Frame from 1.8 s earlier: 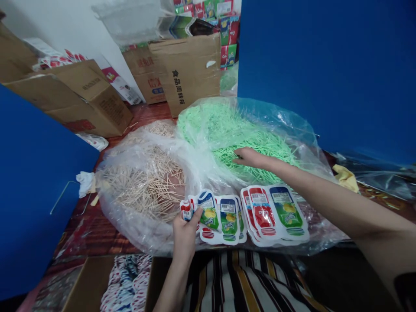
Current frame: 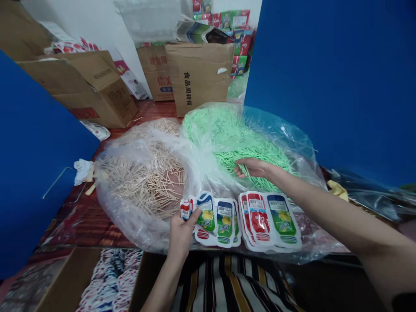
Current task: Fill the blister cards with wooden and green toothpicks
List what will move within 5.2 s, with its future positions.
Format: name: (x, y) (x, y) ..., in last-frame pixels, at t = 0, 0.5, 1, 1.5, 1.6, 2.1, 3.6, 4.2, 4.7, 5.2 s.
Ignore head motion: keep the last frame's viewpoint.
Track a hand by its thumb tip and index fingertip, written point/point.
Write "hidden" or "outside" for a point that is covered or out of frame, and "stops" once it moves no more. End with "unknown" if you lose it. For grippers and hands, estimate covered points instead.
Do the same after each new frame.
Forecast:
red and green printed blister card: (198, 212) (201, 212) (211, 214) (212, 211) (212, 212) (206, 209) (199, 212) (201, 210) (217, 211) (254, 219)
bunch of green toothpicks: (242, 170) (244, 160) (229, 163) (221, 172) (220, 173) (213, 183) hidden hidden hidden hidden
left hand: (200, 210)/(198, 207) (203, 211)/(200, 209) (213, 209)/(212, 205) (214, 207)/(213, 200) (214, 206)/(212, 199) (208, 205)/(207, 200) (199, 210)/(196, 206) (194, 217)/(193, 209) (211, 222)/(208, 213) (257, 231)/(248, 217)
right hand: (232, 163)/(237, 169) (238, 158)/(244, 161) (224, 163)/(224, 170) (218, 175)/(214, 184) (217, 178)/(212, 187) (207, 190)/(202, 189) (207, 220)/(202, 204) (205, 212)/(206, 206) (226, 225)/(225, 195) (276, 230)/(283, 187)

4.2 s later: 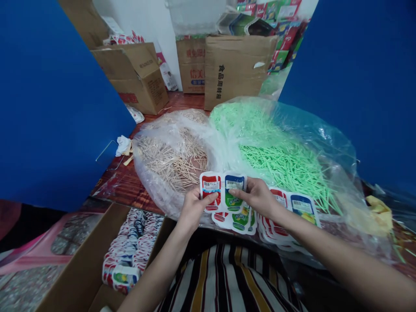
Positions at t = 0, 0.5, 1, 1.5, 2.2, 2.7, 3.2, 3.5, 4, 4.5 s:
red and green printed blister card: (223, 192) (239, 196) (276, 208) (285, 215) stops
red and green printed blister card: (232, 218) (232, 218) (232, 218) (232, 218) (233, 210) (238, 213) (278, 220) (253, 216) (199, 212) (163, 203)
left hand: (220, 194)/(218, 189) (235, 201)/(232, 194) (282, 215)/(272, 204) (286, 214)/(274, 211) (222, 201)/(214, 202) (222, 198)/(219, 205) (241, 207)/(241, 211) (245, 206)/(246, 211) (195, 195)/(200, 199) (164, 192)/(170, 186)
right hand: (230, 191)/(229, 188) (251, 204)/(251, 180) (303, 217)/(315, 182) (305, 217)/(307, 199) (338, 216)/(342, 209) (343, 207)/(343, 201) (284, 214)/(283, 196) (251, 204)/(250, 207) (191, 170)/(195, 174) (188, 180)/(189, 178)

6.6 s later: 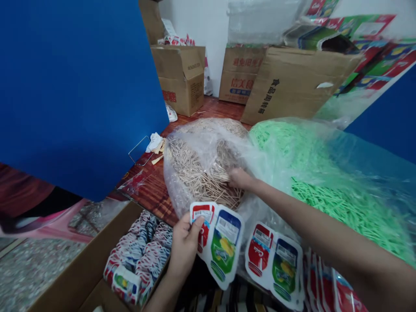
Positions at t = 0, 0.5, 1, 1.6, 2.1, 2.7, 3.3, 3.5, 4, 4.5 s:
red and green printed blister card: (214, 238) (218, 241) (231, 251) (220, 243) (210, 234) (222, 236) (225, 239) (227, 237) (243, 235) (246, 232)
bunch of wooden toothpicks: hidden hidden hidden (231, 183) (231, 187) (237, 177) (233, 184) (235, 184) (252, 185) (246, 192)
left hand: (203, 218)/(205, 214) (207, 220)/(207, 230) (215, 229)/(214, 235) (206, 223)/(208, 227) (199, 217)/(201, 217) (208, 217)/(212, 221) (213, 219)/(215, 220) (215, 218)/(218, 220) (231, 215)/(232, 217) (233, 213)/(234, 215)
right hand: (227, 183)/(226, 177) (230, 186)/(226, 177) (225, 189)/(224, 188) (226, 188)/(230, 191) (225, 185)/(231, 190) (236, 170)/(229, 177) (228, 186)/(227, 182) (230, 180)/(230, 181) (250, 184)/(248, 181) (243, 196)/(233, 196)

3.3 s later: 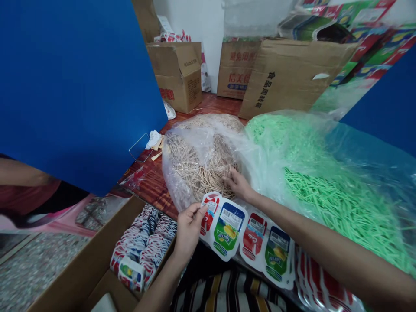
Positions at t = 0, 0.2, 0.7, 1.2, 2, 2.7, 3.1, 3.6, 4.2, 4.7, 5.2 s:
red and green printed blister card: (219, 224) (221, 222) (235, 220) (239, 218) (232, 210) (234, 212) (235, 215) (243, 213) stops
bunch of wooden toothpicks: (228, 176) (230, 175) (242, 172) (237, 180) (229, 178) hidden hidden hidden hidden hidden hidden
left hand: (208, 207)/(210, 208) (209, 206)/(213, 208) (225, 203)/(226, 205) (227, 201)/(228, 203) (222, 196)/(221, 197) (224, 200)/(223, 199) (225, 202)/(224, 199) (234, 208)/(232, 205) (238, 212)/(235, 207) (236, 213)/(231, 211) (238, 218)/(233, 207)
right hand: (223, 178)/(223, 174) (225, 172)/(225, 173) (240, 171)/(238, 170) (233, 183)/(225, 184) (232, 165)/(220, 166) (223, 186)/(216, 181) (233, 201)/(225, 182) (239, 204)/(231, 196) (241, 204)/(236, 183) (235, 209)/(239, 210) (239, 207)/(239, 207)

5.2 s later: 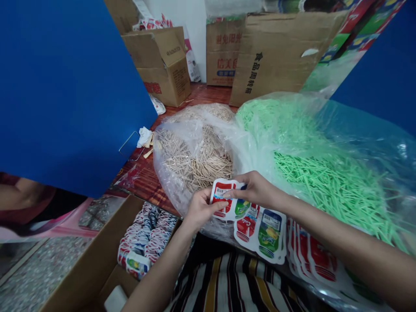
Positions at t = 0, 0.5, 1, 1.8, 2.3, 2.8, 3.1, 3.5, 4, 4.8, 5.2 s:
red and green printed blister card: (233, 200) (227, 197) (238, 199) (236, 200) (243, 202) (238, 200) (240, 200) (239, 200) (240, 203) (244, 203) (245, 203)
bunch of green toothpicks: hidden hidden hidden hidden hidden hidden hidden (320, 161) (315, 170) (327, 162) (314, 171)
left hand: (228, 204)/(224, 195) (231, 200)/(227, 193) (243, 199)/(238, 193) (241, 198)/(235, 194) (247, 200)/(240, 194) (243, 201)/(236, 195) (246, 201)/(239, 195) (246, 202)/(239, 195) (247, 204)/(239, 196) (249, 204)/(243, 198) (251, 203)/(245, 199)
right hand: (227, 194)/(228, 194) (232, 188)/(239, 193) (242, 187)/(249, 192) (313, 162)/(311, 167) (284, 171)/(285, 162) (291, 167)/(294, 168) (296, 170)/(299, 172) (305, 164)/(305, 169) (302, 173)/(304, 175) (314, 166)/(320, 170) (312, 163)/(309, 173)

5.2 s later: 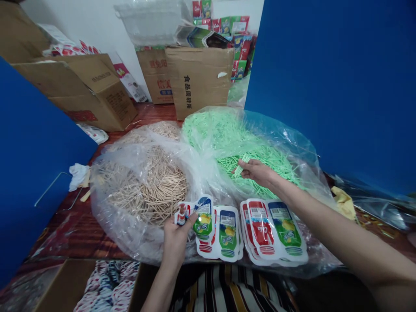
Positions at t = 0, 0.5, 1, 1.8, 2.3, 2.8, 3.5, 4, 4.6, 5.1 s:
red and green printed blister card: (194, 215) (205, 215) (208, 216) (197, 220) (196, 217) (196, 217) (195, 218) (194, 223) (199, 218) (222, 223)
bunch of green toothpicks: (241, 166) (239, 165) (222, 183) (206, 201) (206, 197) (206, 194) (205, 198) hidden hidden hidden
left hand: (197, 214)/(194, 210) (207, 212)/(205, 211) (211, 212)/(208, 210) (201, 217)/(199, 214) (199, 216)/(195, 211) (200, 214)/(197, 210) (199, 216)/(198, 210) (199, 219)/(196, 216) (194, 221)/(193, 213) (218, 233)/(212, 222)
right hand: (237, 160)/(239, 168) (238, 158)/(237, 166) (219, 182)/(216, 186) (208, 201)/(200, 195) (236, 165)/(235, 165) (227, 162)/(224, 163) (209, 218)/(197, 199) (207, 227)/(198, 210) (208, 220)/(209, 215) (235, 237)/(232, 219)

